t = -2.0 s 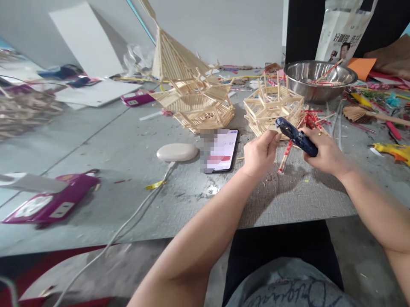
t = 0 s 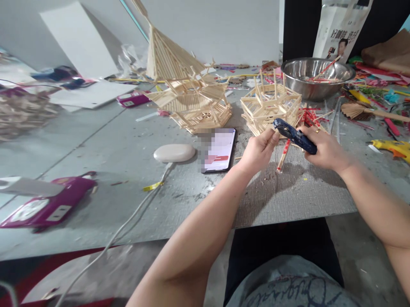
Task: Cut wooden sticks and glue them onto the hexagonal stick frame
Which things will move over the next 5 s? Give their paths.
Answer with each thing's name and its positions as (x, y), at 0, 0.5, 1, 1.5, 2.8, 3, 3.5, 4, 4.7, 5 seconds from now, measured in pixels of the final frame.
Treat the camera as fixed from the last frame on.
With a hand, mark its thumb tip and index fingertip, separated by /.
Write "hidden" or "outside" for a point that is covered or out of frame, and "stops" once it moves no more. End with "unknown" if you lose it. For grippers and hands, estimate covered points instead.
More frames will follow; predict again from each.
blue-handled cutter: (295, 136) (295, 135) (296, 131) (317, 125) (322, 127) (325, 129) (329, 135) stops
yellow hot glue gun: (393, 148) (393, 148) (393, 148) (393, 148) (393, 148) (393, 148) (388, 147) (390, 148) (361, 106) (351, 100)
hexagonal wooden stick frame: (271, 109) (271, 109) (271, 109) (271, 109) (271, 109) (271, 109) (271, 109) (271, 111) (282, 119) (286, 122)
short wooden stick: (275, 130) (276, 128) (277, 131) hidden (247, 169) stops
left hand: (280, 135)/(273, 147) (279, 132)/(273, 146) (280, 134)/(272, 147) (258, 117)/(261, 127) (288, 158)/(284, 158) (290, 160)/(285, 158) (254, 129)/(251, 122) (263, 128)/(261, 132) unknown
right hand: (308, 151)/(295, 133) (305, 150)/(295, 133) (300, 146)/(296, 136) (299, 140)/(297, 134) (312, 136)/(326, 124) (313, 132)/(323, 124) (392, 143)/(397, 141) (392, 152)/(403, 151) (355, 116)/(353, 115) (345, 112)/(340, 112)

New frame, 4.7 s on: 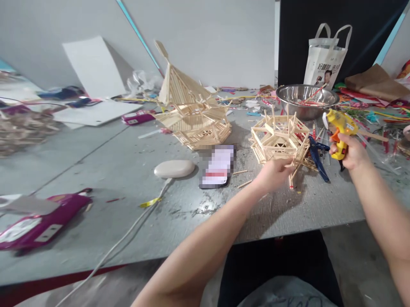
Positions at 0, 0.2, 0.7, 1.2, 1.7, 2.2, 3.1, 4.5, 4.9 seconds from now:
yellow hot glue gun: (341, 128) (332, 123) (325, 133) (346, 123) (334, 128) (329, 136) hidden (312, 139) (313, 139)
hexagonal wooden stick frame: (276, 139) (280, 141) stops
right hand: (339, 135)/(338, 134) (330, 132)/(326, 131) (322, 142)/(319, 142) (340, 134)/(338, 130) (329, 138)/(328, 136) (320, 144)/(319, 142) unknown

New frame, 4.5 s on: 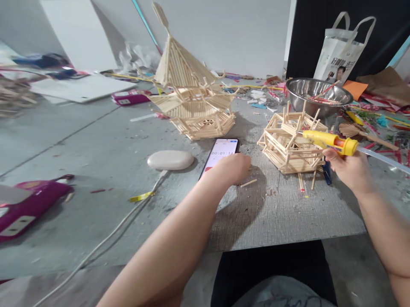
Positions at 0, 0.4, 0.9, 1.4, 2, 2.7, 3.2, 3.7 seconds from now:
yellow hot glue gun: (332, 142) (333, 142) (338, 143) (352, 146) (349, 146) (348, 146) (347, 145) (381, 142)
short wooden stick: hidden hidden hidden (269, 150) (264, 145) (264, 149) (263, 148) (263, 143)
left hand: (245, 171)/(245, 172) (243, 170)/(243, 173) (241, 174)/(244, 176) (270, 152)/(265, 157) (265, 147)/(262, 150) (264, 153)/(262, 157) (261, 151)/(262, 154) (261, 149)/(262, 149)
right hand: (323, 153)/(328, 159) (324, 153)/(328, 156) (331, 152)/(331, 160) (346, 157)/(345, 161) (343, 153)/(346, 163) (341, 156)/(350, 169) (340, 156)/(350, 169) (380, 144)/(373, 148)

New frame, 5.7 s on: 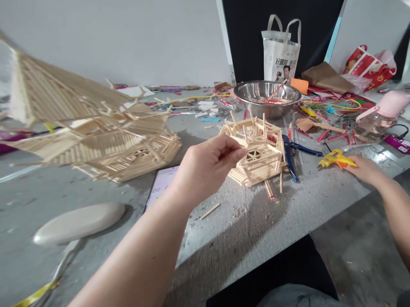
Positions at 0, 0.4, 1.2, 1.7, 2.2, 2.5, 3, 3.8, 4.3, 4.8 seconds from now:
yellow hot glue gun: hidden (337, 128) (324, 127) (313, 126) stops
short wooden stick: (247, 150) (244, 147) (243, 146) (255, 143) (256, 143) (256, 144) (256, 143) (264, 141) stops
left hand: (241, 151)/(237, 157) (237, 149)/(234, 155) (237, 148)/(234, 154) (246, 144)/(246, 150) (241, 149)/(239, 140) (244, 149)/(242, 142) (243, 149)/(241, 141) (257, 144)/(255, 148) (255, 141)/(255, 147) (255, 141)/(256, 148)

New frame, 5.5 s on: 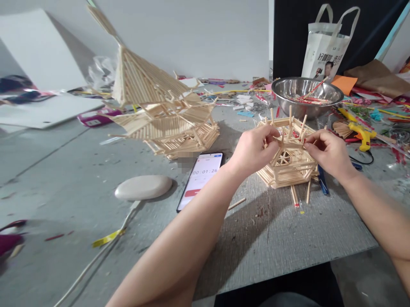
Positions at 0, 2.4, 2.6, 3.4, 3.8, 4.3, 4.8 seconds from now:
hexagonal wooden stick frame: (286, 156) (286, 156) (286, 156) (286, 156) (286, 156) (285, 152) (270, 146)
left hand: (271, 144)/(279, 141) (270, 144)/(279, 143) (270, 144)/(280, 143) (270, 145)/(280, 143) (269, 145)/(277, 143) (274, 171)/(269, 159) (245, 150)/(239, 144)

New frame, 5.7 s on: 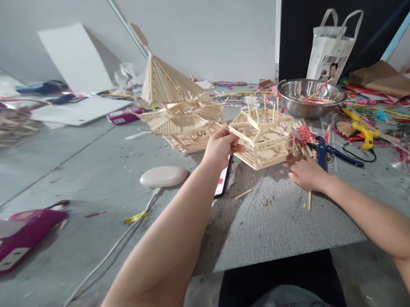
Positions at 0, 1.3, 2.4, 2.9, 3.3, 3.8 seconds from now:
yellow hot glue gun: (366, 134) (366, 134) (367, 132) (364, 126) (360, 115) (311, 148)
hexagonal wooden stick frame: (263, 137) (274, 148) stops
long wooden stick: (310, 196) (334, 193) stops
left hand: (238, 138)/(236, 135) (246, 194)/(244, 194) (292, 172)/(291, 170) (291, 179)/(295, 176) (303, 199)/(303, 196) (302, 195)/(302, 193)
right hand: (289, 172)/(282, 166) (314, 148)/(307, 134) (363, 138)/(373, 143) unknown

